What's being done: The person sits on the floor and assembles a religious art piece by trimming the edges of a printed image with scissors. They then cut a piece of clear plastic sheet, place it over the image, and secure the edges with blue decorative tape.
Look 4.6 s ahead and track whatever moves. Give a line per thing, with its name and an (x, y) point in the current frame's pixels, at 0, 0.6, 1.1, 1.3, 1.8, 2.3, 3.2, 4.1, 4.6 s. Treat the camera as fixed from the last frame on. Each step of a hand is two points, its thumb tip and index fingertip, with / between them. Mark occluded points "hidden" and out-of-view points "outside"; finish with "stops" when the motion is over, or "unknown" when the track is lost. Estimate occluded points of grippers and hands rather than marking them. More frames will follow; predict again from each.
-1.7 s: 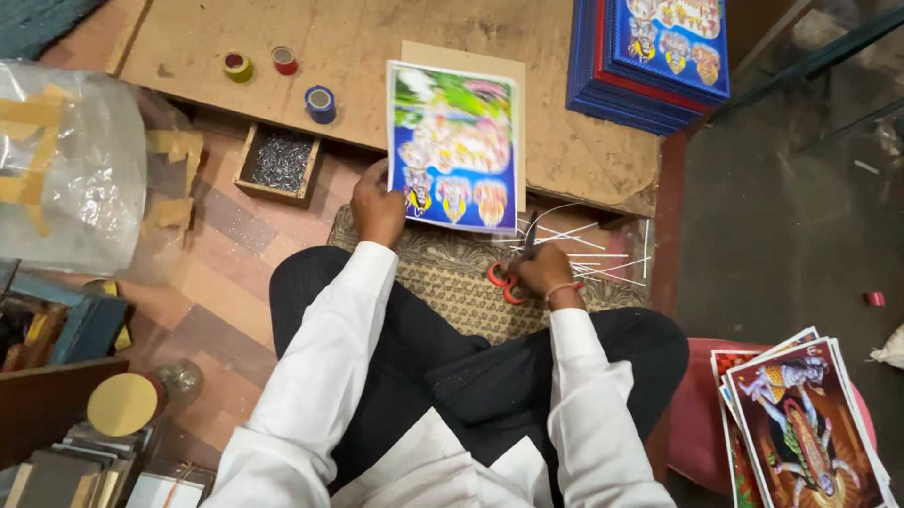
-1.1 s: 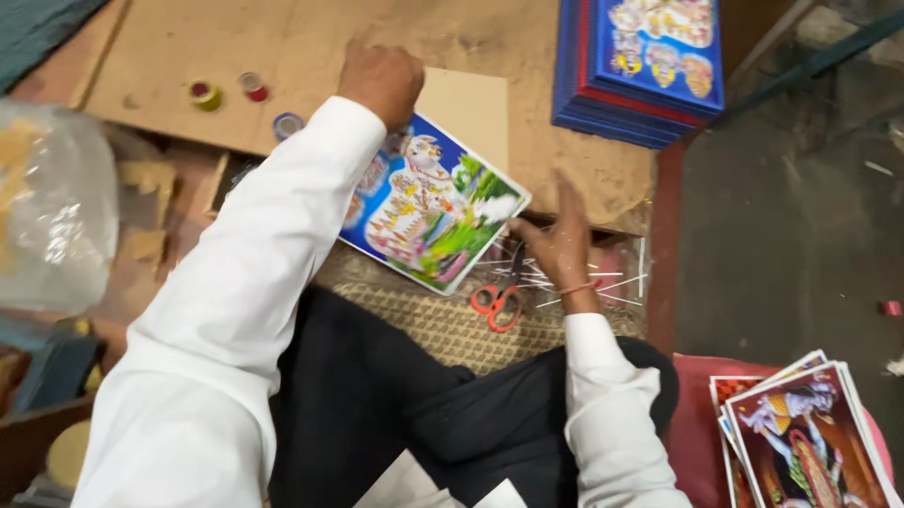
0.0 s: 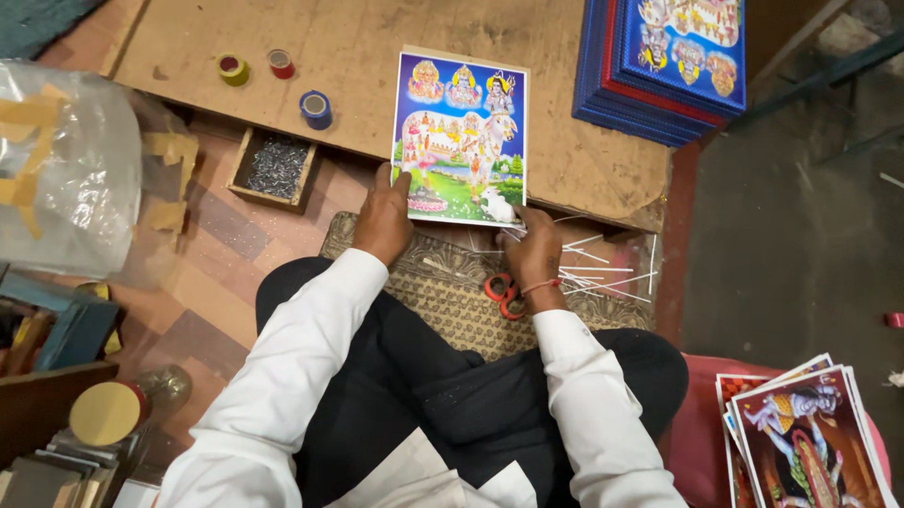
left hand: (399, 211)/(407, 175) (414, 214)/(407, 179) (414, 214)/(405, 180) (416, 213)/(405, 179) (413, 214)/(396, 203) (355, 190)/(338, 165) (83, 157)/(25, 158) (80, 165)/(59, 153) (156, 206)/(155, 194)
right hand: (503, 236)/(515, 209) (507, 227)/(520, 203) (507, 221)/(523, 202) (506, 220)/(525, 198) (511, 221)/(527, 206) (539, 209)/(551, 196) (534, 194)/(547, 186) (512, 200)/(522, 186) (519, 207)/(530, 190)

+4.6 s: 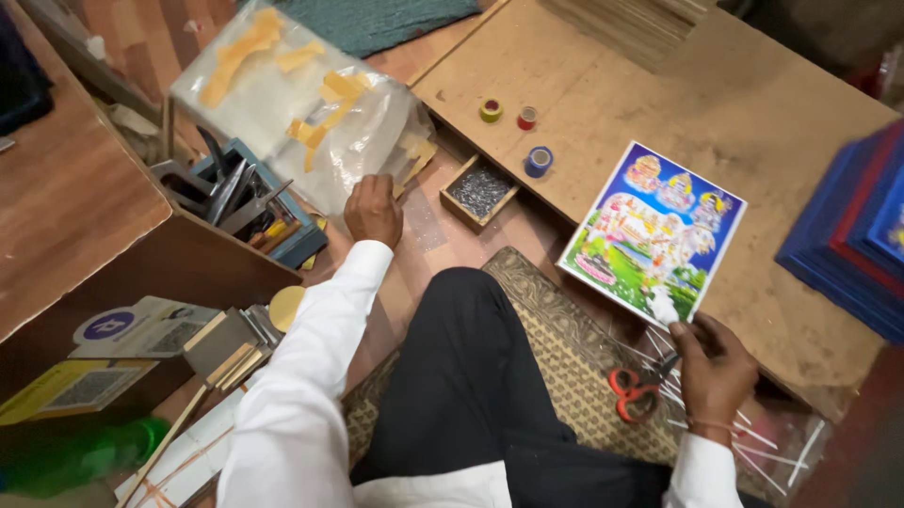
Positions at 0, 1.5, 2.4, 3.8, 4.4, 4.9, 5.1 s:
orange-handled scissors: (648, 381) (648, 381) (648, 381) (671, 403) (634, 498) (609, 502) (608, 493)
clear plastic sheet: (346, 158) (652, 308) (675, 408) (641, 307) (667, 277) (632, 307) (633, 308)
left hand: (386, 191)/(391, 183) (630, 352)/(651, 361) (610, 398)/(627, 399) (583, 337)/(593, 320) (606, 351)/(624, 330) (618, 377)/(637, 339) (618, 385)/(638, 340)
right hand: (676, 328)/(695, 317) (713, 414)/(739, 388) (725, 414)/(755, 392) (687, 391)/(662, 390) outside/(612, 489) outside/(591, 494) outside/(591, 490)

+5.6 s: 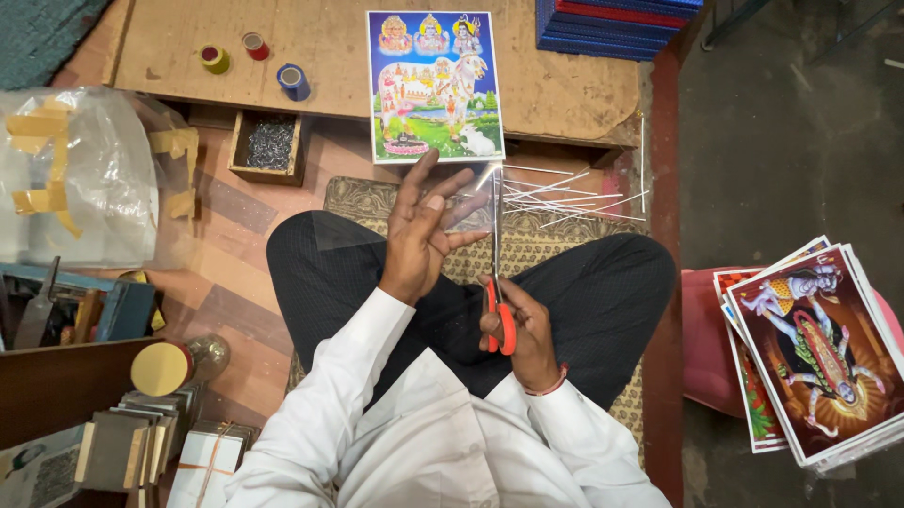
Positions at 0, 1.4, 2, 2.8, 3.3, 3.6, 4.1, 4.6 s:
orange-handled scissors: (496, 277) (494, 273) (495, 272) (493, 268) (493, 270) (498, 253) stops
clear plastic sheet: (407, 127) (405, 126) (404, 120) (396, 91) (394, 92) (401, 81) (407, 81) (410, 82)
right hand: (485, 315)/(482, 281) (485, 310)/(478, 278) (482, 309)/(483, 275) (473, 311)/(483, 275) (477, 311)/(482, 274) (483, 297)/(483, 259) stops

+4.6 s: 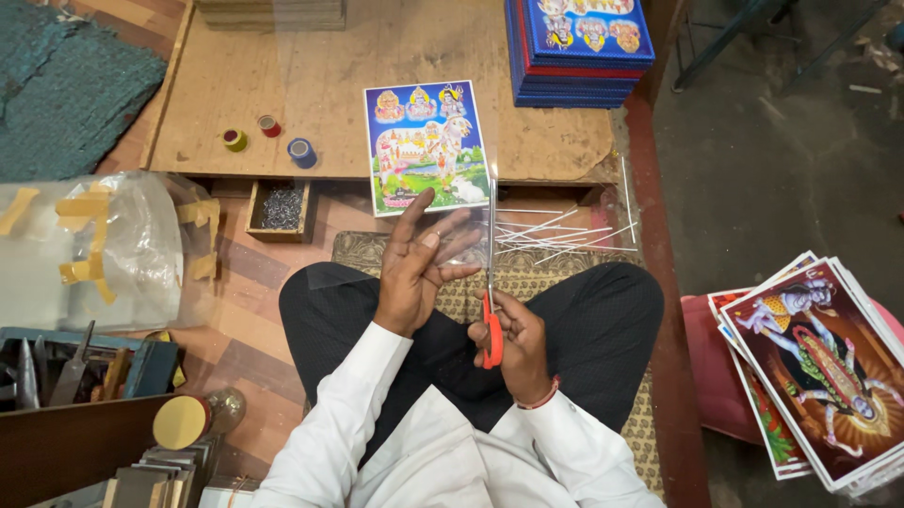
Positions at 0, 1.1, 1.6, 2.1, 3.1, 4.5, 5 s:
orange-handled scissors: (490, 286) (502, 273) (506, 260) (509, 261) (516, 248) (524, 236) (530, 230)
clear plastic sheet: (395, 144) (415, 148) (422, 149) (426, 151) (435, 156) (440, 158) (443, 156)
left hand: (430, 236)/(428, 191) (442, 241)/(441, 195) (447, 253)/(449, 208) (448, 253)/(453, 207) (449, 265)/(457, 217) (450, 268)/(461, 224) (452, 272)/(464, 226)
right hand: (473, 326)/(478, 293) (481, 307)/(487, 275) (492, 296)/(492, 265) (487, 294)/(493, 262) (495, 281)/(499, 254) (502, 269)/(509, 239) (505, 259)/(512, 232)

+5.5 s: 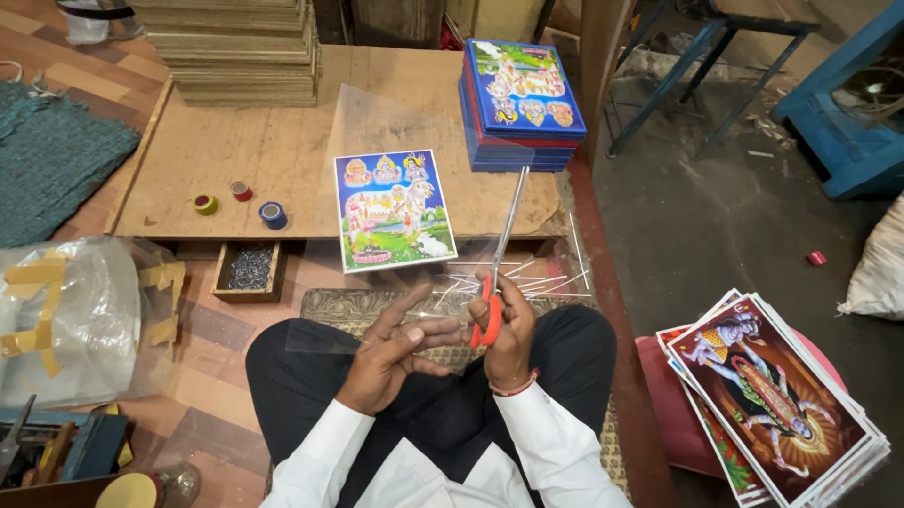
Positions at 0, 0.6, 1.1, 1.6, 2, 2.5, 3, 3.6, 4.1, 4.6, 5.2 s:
orange-handled scissors: (494, 272) (498, 267) (499, 267) (503, 279) (517, 291) (474, 285) (481, 303) stops
clear plastic sheet: (407, 223) (408, 228) (409, 234) (402, 256) (369, 214) (367, 189) (392, 201) stops
left hand: (417, 331)/(426, 288) (416, 337)/(428, 293) (416, 341)/(428, 299) (414, 344)/(425, 304) (383, 321)/(386, 282) (388, 260)/(385, 230) (412, 234)/(410, 219) (357, 264)/(359, 236) (364, 269)/(358, 245) (366, 266)/(357, 249) (366, 265)/(357, 255)
right hand: (475, 302)/(478, 276) (479, 297)/(482, 271) (477, 295)/(483, 270) (479, 296)/(487, 275) (506, 288)/(503, 301) (473, 309)/(481, 301) (445, 237)/(443, 232) (448, 248)/(455, 237) stops

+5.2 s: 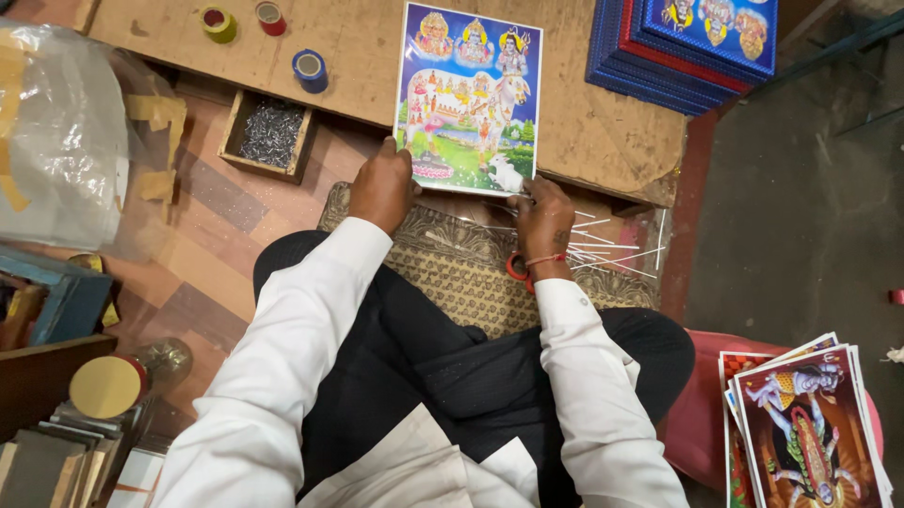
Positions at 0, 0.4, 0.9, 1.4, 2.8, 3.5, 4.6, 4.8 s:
left hand: (413, 186)/(404, 170) (409, 184)/(405, 170) (413, 185)/(407, 170) (412, 185)/(405, 172) (396, 69)/(401, 54) (415, 79)/(397, 47) (478, 54)/(481, 23) (477, 57)/(474, 41)
right hand: (515, 197)/(525, 181) (519, 197)/(529, 179) (518, 196)/(530, 178) (518, 196)/(526, 178) (544, 83)/(557, 45) (520, 88)/(541, 45) (505, 103)/(521, 59) (507, 104)/(523, 59)

